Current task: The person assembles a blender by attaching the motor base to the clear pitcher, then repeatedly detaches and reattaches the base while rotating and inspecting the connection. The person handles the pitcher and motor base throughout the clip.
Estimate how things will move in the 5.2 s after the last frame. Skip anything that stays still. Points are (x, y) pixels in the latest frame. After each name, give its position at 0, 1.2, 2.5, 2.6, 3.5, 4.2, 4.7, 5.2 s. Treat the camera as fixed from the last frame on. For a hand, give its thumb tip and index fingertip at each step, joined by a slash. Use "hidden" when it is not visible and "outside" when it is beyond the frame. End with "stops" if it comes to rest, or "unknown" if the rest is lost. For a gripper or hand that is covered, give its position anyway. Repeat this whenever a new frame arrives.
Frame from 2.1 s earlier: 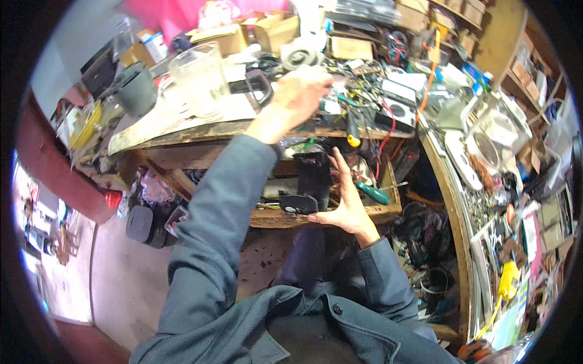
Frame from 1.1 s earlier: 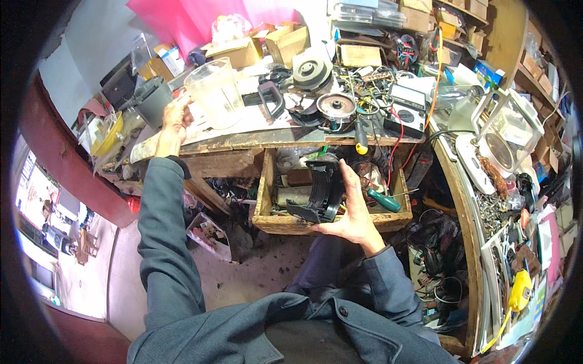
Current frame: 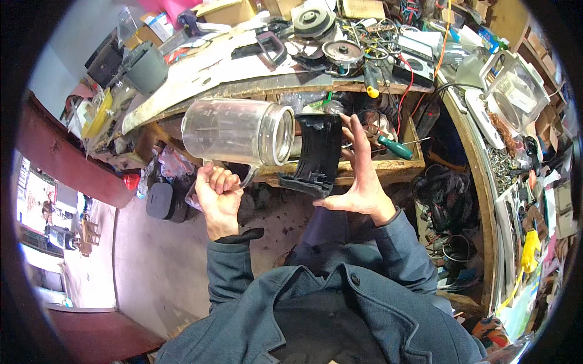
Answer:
clear glass blender pitcher: (237, 134) (210, 198) (191, 188) (188, 191) (215, 160) (246, 141) (249, 144) (251, 142)
black curved blender base housing: (315, 156) (313, 136) hidden hidden (321, 125) (319, 134) (317, 125) (317, 125)
left hand: (209, 163)/(207, 184) (202, 210)/(219, 195) (181, 221)/(186, 237) (180, 225)/(186, 241) (195, 199)/(197, 216) (225, 175)/(223, 195) (228, 177)/(226, 196) (229, 176)/(228, 197)
right hand: (320, 205)/(352, 117) (273, 201)/(254, 179) (273, 155)/(274, 156) (263, 159)/(264, 161) (333, 161)/(313, 140) (338, 157)/(331, 150) (284, 166)/(291, 154) (294, 160)/(296, 152)

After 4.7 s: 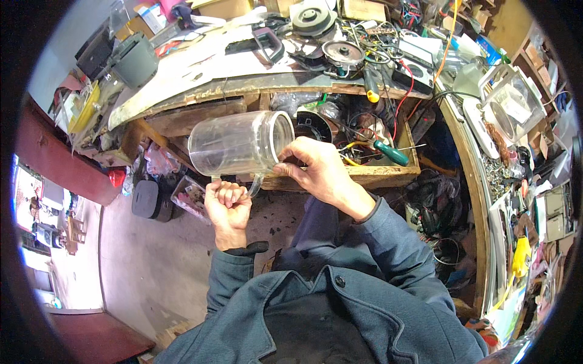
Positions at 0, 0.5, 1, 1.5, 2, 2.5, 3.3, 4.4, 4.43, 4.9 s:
black curved blender base housing: (315, 130) (315, 130) (305, 129) (327, 128) (313, 139) (308, 142) (311, 136) (306, 129) (307, 129) (300, 133)
right hand: (279, 170)/(286, 158) (289, 165)/(292, 156) (309, 139)/(302, 110) (339, 116)/(335, 99) (323, 128)/(323, 113) (318, 129)/(318, 114) (318, 117)/(315, 107) (320, 110)/(318, 102) (319, 110)/(317, 102) (313, 118)/(312, 97)

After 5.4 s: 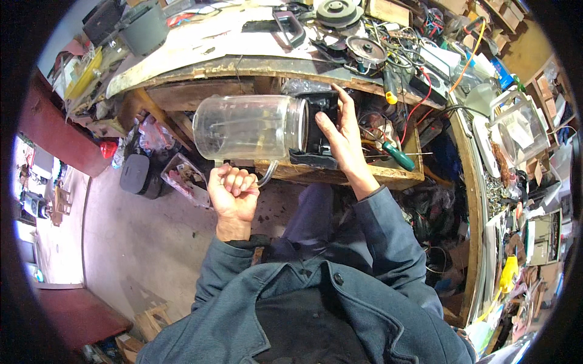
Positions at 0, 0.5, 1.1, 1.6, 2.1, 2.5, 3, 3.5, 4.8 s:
clear glass blender pitcher: (250, 128) (248, 129) (245, 131) (247, 133) (243, 137) (229, 138) (231, 143) (237, 139) (255, 134)
black curved blender base housing: (318, 129) (315, 129) (312, 132) (316, 137) (318, 146) (327, 164) (333, 171) (332, 170) (360, 172)
left hand: (224, 163)/(222, 187) (225, 165)/(222, 185) (227, 166)/(224, 186) (225, 166)/(223, 186) (221, 170)/(220, 189) (196, 163)/(202, 185) (196, 168)/(202, 191) (205, 172)/(206, 191) (210, 174)/(208, 192)
right hand: (318, 116)/(333, 87) (318, 120)/(336, 87) (332, 145)/(336, 92) (329, 184)/(342, 99) (330, 198)/(345, 105) (333, 229)/(371, 118) (333, 236)/(377, 131) (340, 236)/(378, 122) (396, 158)/(355, 145)

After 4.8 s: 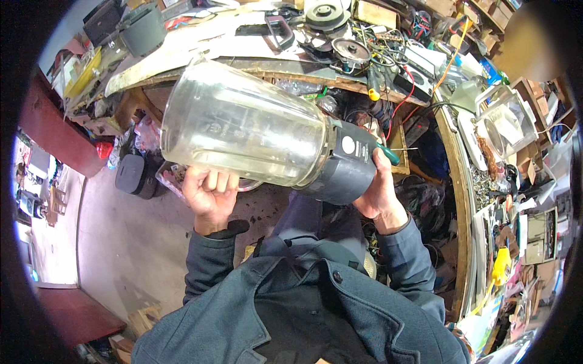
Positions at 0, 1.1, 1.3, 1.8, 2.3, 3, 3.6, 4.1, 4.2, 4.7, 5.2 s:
clear glass blender pitcher: (244, 127) (242, 132) (252, 128) (254, 125) (246, 134) (250, 121) (249, 117) (257, 119) (257, 119) (253, 122) (250, 123)
black curved blender base housing: (343, 163) (336, 162) (341, 161) (350, 165) (352, 174) (341, 143) (339, 127) (344, 137) (343, 137) (329, 137) (322, 141)
left hand: (201, 163)/(199, 181) (207, 168)/(205, 185) (218, 163)/(215, 182) (213, 167)/(211, 184) (203, 172)/(202, 189) (212, 158)/(209, 176) (214, 155)/(210, 172) (214, 160)/(210, 178) stops
right hand: (377, 148)/(339, 139) (385, 130)/(363, 110) (394, 137)/(381, 114) (329, 211)/(379, 132) (380, 144)/(354, 128) (358, 142)/(351, 113) (357, 147)/(361, 91) (380, 134)/(355, 109) (379, 126)/(349, 111) (349, 150)/(352, 99) (323, 193)/(356, 104)

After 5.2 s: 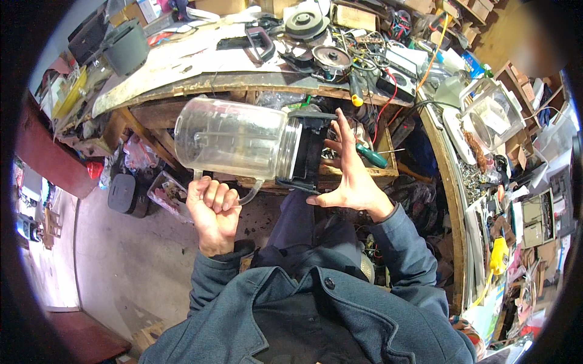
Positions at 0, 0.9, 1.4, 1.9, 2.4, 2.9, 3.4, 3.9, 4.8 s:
clear glass blender pitcher: (237, 139) (241, 138) (244, 138) (245, 138) (250, 135) (249, 139) (244, 137) (241, 134) (234, 131)
black curved blender base housing: (309, 152) (314, 154) (318, 156) (318, 155) (321, 151) (320, 152) (320, 146) (324, 143) (317, 150)
right hand: (313, 204)/(340, 113) (324, 209)/(346, 117) (320, 204)/(343, 119) (318, 208)/(349, 117) (320, 203)/(351, 117) (320, 201)/(347, 121) (350, 136)/(330, 127) (342, 165)/(336, 115) (330, 190)/(351, 103)

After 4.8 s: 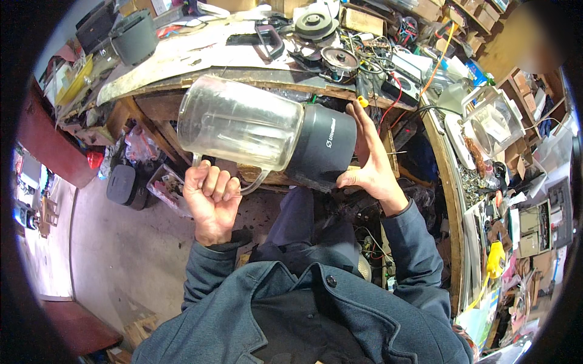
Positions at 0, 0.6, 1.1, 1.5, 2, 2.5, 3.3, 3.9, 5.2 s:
clear glass blender pitcher: (241, 125) (240, 127) (240, 124) (254, 129) (246, 126) (241, 122) (243, 128) (247, 131) (207, 102)
black curved blender base housing: (322, 147) (324, 151) (323, 144) (333, 152) (336, 149) (328, 167) (325, 144) (323, 146) (339, 132)
left hand: (203, 164)/(199, 186) (202, 166)/(199, 186) (203, 170)/(200, 188) (206, 181)/(204, 194) (203, 176)/(200, 195) (202, 170)/(201, 189) (202, 166)/(199, 184) (207, 167)/(203, 188) (170, 144)/(169, 168)
right hand: (334, 186)/(357, 104) (322, 199)/(353, 120) (332, 158)/(351, 119) (347, 131)/(330, 128) (344, 140)/(343, 126) (301, 183)/(341, 148) (313, 186)/(305, 182) (312, 193)/(305, 170) (322, 161)/(327, 141)

